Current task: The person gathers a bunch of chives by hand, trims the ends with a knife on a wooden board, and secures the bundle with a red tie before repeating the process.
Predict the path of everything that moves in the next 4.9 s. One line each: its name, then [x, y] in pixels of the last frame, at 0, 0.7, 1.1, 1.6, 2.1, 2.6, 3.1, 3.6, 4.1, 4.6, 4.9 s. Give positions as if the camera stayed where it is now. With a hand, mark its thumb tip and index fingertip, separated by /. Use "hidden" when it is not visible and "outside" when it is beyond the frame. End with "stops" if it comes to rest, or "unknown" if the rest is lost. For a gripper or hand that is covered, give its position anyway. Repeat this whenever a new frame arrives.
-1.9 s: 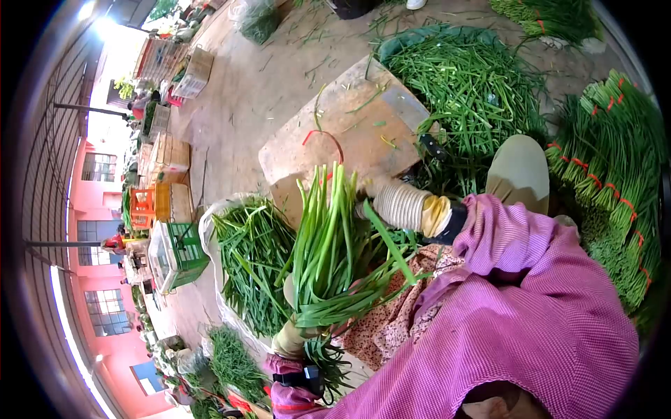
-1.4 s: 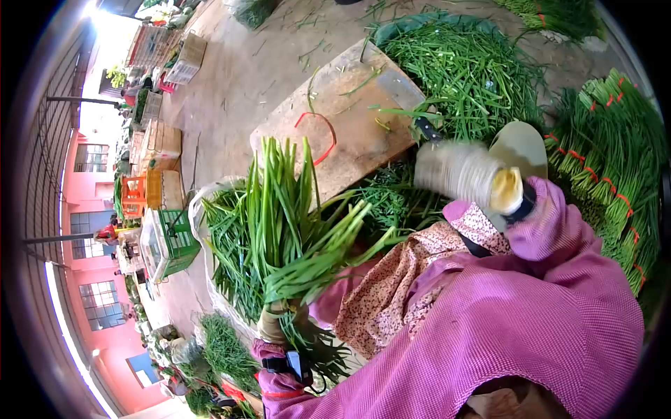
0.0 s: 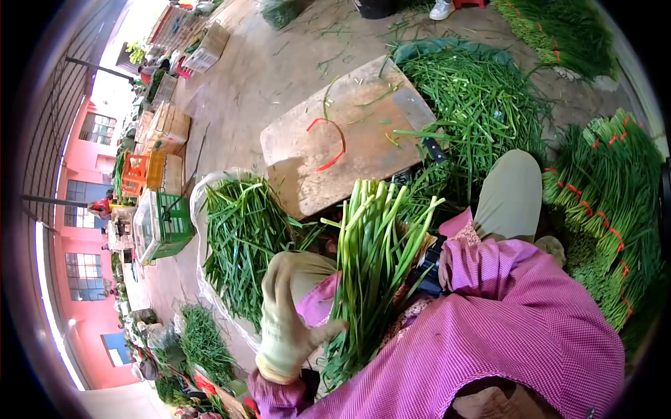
bunch of green chives: [369, 267] [386, 258] [384, 265] [384, 261] [381, 266] [378, 263] [372, 260] [367, 256] [358, 269] [338, 272] [337, 274]
left hand: [350, 320]/[292, 262] [368, 268]/[383, 260] [368, 268]/[373, 259] [356, 265]/[372, 262] [366, 273]/[380, 266] [356, 271]/[377, 261] [357, 272]/[374, 264] [391, 286]/[341, 245] [358, 267]/[366, 257] [321, 277]/[340, 266] [315, 279]/[336, 266]
right hand: [393, 218]/[376, 225] [412, 141]/[408, 147] [384, 212]/[396, 202] [391, 174]/[386, 150] [402, 144]/[407, 146] [415, 197]/[419, 192] [393, 206]/[382, 230] [374, 211]/[360, 211] [352, 216]/[346, 225] [367, 240]/[369, 250] [379, 229]/[382, 235]

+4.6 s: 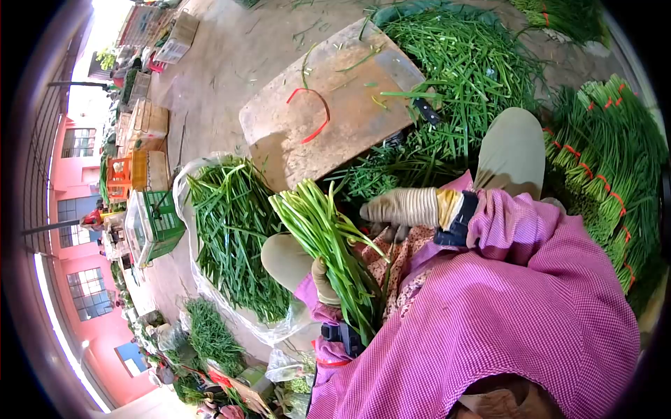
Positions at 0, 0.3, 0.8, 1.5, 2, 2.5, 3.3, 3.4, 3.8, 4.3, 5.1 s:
bunch of green chives: [335, 251] [335, 253] [331, 258] [334, 255] [327, 253] [314, 263] [328, 257] [320, 266] [309, 277] [310, 258] [361, 233]
left hand: [318, 259]/[337, 245] [311, 262]/[333, 245] [312, 271]/[328, 246] [331, 273]/[353, 247] [328, 283]/[340, 250] [306, 286]/[325, 244] [317, 270]/[339, 228] [310, 277]/[332, 232] [301, 291]/[319, 241] [299, 269]/[322, 239] [356, 236]/[377, 228]
right hand: [364, 213]/[367, 224] [377, 201]/[380, 206] [419, 85]/[400, 101] [304, 190]/[311, 191] [302, 184]/[302, 185] [365, 212]/[385, 202] [376, 218]/[404, 217] [379, 213]/[405, 211] [373, 260]/[388, 253] [385, 206]/[391, 206] [374, 199]/[376, 185]

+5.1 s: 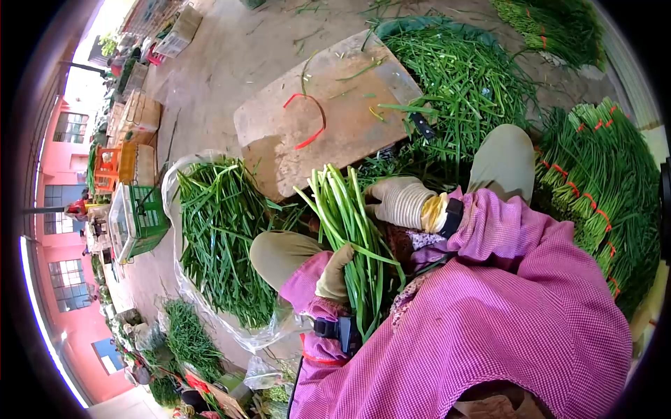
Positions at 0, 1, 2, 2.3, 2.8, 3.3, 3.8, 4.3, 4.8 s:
bunch of green chives: [354, 241] [334, 226] [322, 231] [263, 220] [223, 152] [226, 83] [260, 63] [292, 106] [286, 107]
red tie: [323, 114] [323, 114] [323, 114] [320, 110] [346, 43] [352, 33] [336, 105] [342, 125] [304, 84]
left hand: [350, 244]/[371, 237] [357, 235]/[327, 217] [330, 224]/[340, 217] [271, 218]/[277, 196] [233, 152]/[242, 137] [240, 79]/[247, 71] [298, 48]/[297, 29] [332, 111]/[318, 80] [336, 115]/[321, 83]
right hand: [369, 208]/[371, 194] [352, 200]/[326, 174] [304, 194]/[302, 187] [313, 116]/[331, 116] [340, 51]/[346, 53] [348, 38]/[350, 40] [334, 106]/[337, 114] [339, 112]/[340, 118] [330, 81]/[328, 65]

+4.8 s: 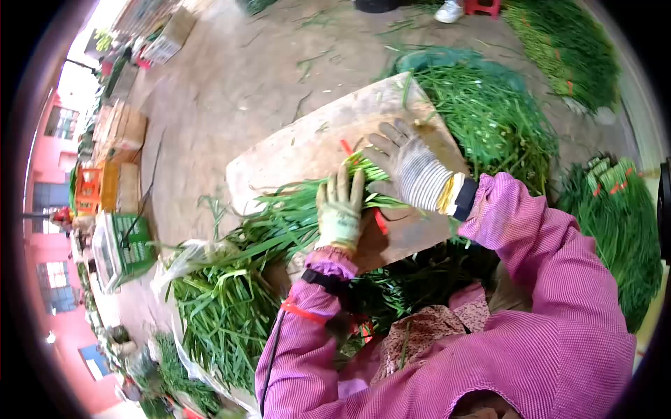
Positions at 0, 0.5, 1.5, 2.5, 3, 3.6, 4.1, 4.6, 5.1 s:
bunch of green chives: [309, 204] [316, 201] [297, 218] [276, 230] stops
clear plastic bag of chives: [220, 314] [220, 314] [220, 314] [220, 340] [222, 333] [211, 334] [212, 328] [209, 321] [197, 319]
left hand: [371, 207]/[356, 165] [371, 204]/[352, 166] [354, 224]/[327, 179] [235, 304]/[197, 305] [242, 282]/[207, 275] [239, 290]/[206, 281] [242, 290]/[195, 284] [243, 262]/[210, 259] [239, 262]/[213, 252]
right hand: [377, 179]/[373, 149] [385, 199]/[379, 166] [363, 166]/[353, 137] [180, 273]/[180, 241] [184, 227]/[201, 210] [175, 264]/[175, 243] [195, 249]/[198, 237] [210, 242]/[214, 228] [200, 240]/[210, 229]

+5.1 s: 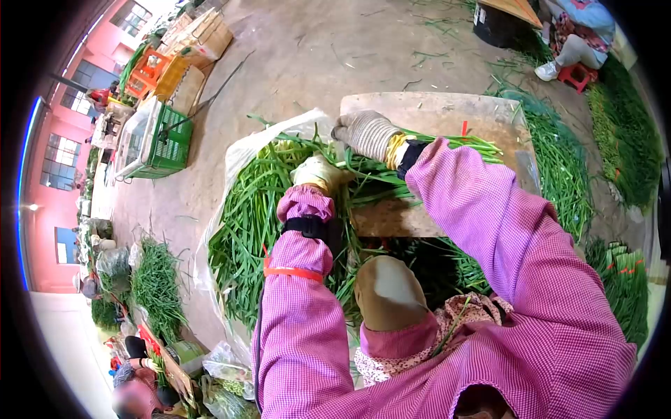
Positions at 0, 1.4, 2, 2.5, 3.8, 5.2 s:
bunch of green chives: [325, 178] [304, 219] [294, 235] [301, 211] [288, 306] [297, 285]
clear plastic bag of chives: [262, 215] [266, 234] stops
left hand: [351, 174]/[315, 156] [299, 202]/[292, 183] [296, 223]/[282, 202] [286, 197]/[275, 185] [223, 316]/[254, 290] [295, 216]/[329, 194]
right hand: [335, 129]/[341, 128] [356, 117]/[357, 104] [304, 250]/[300, 195] [297, 217]/[312, 164] [290, 312]/[274, 279] [297, 288]/[280, 257]

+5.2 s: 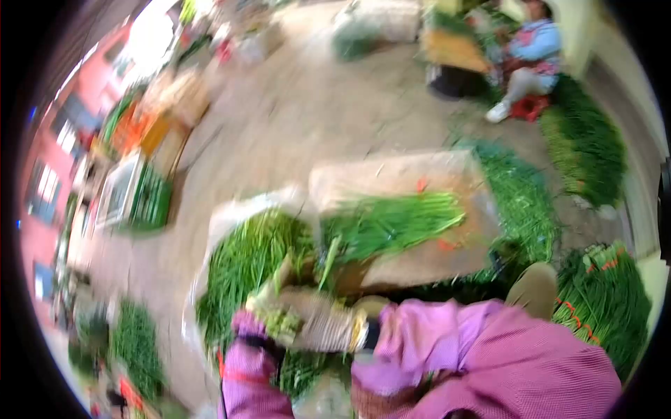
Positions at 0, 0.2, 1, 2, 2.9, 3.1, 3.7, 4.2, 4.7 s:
bunch of green chives: [285, 325] [281, 323] [293, 299] [308, 281] [311, 295] [302, 305] [610, 358] [558, 334] [524, 315]
left hand: [280, 268]/[307, 249] [296, 244]/[320, 241] [295, 255]/[311, 268] [268, 253]/[286, 251] [265, 286]/[261, 268] [280, 298]/[273, 276] [261, 394]/[249, 376] [490, 353]/[510, 311] [498, 324]/[512, 314]
right hand: [285, 326]/[270, 297] [284, 333]/[264, 303] [291, 311]/[284, 280] [283, 262]/[293, 234] [288, 255]/[286, 241] [276, 248]/[269, 236] unknown

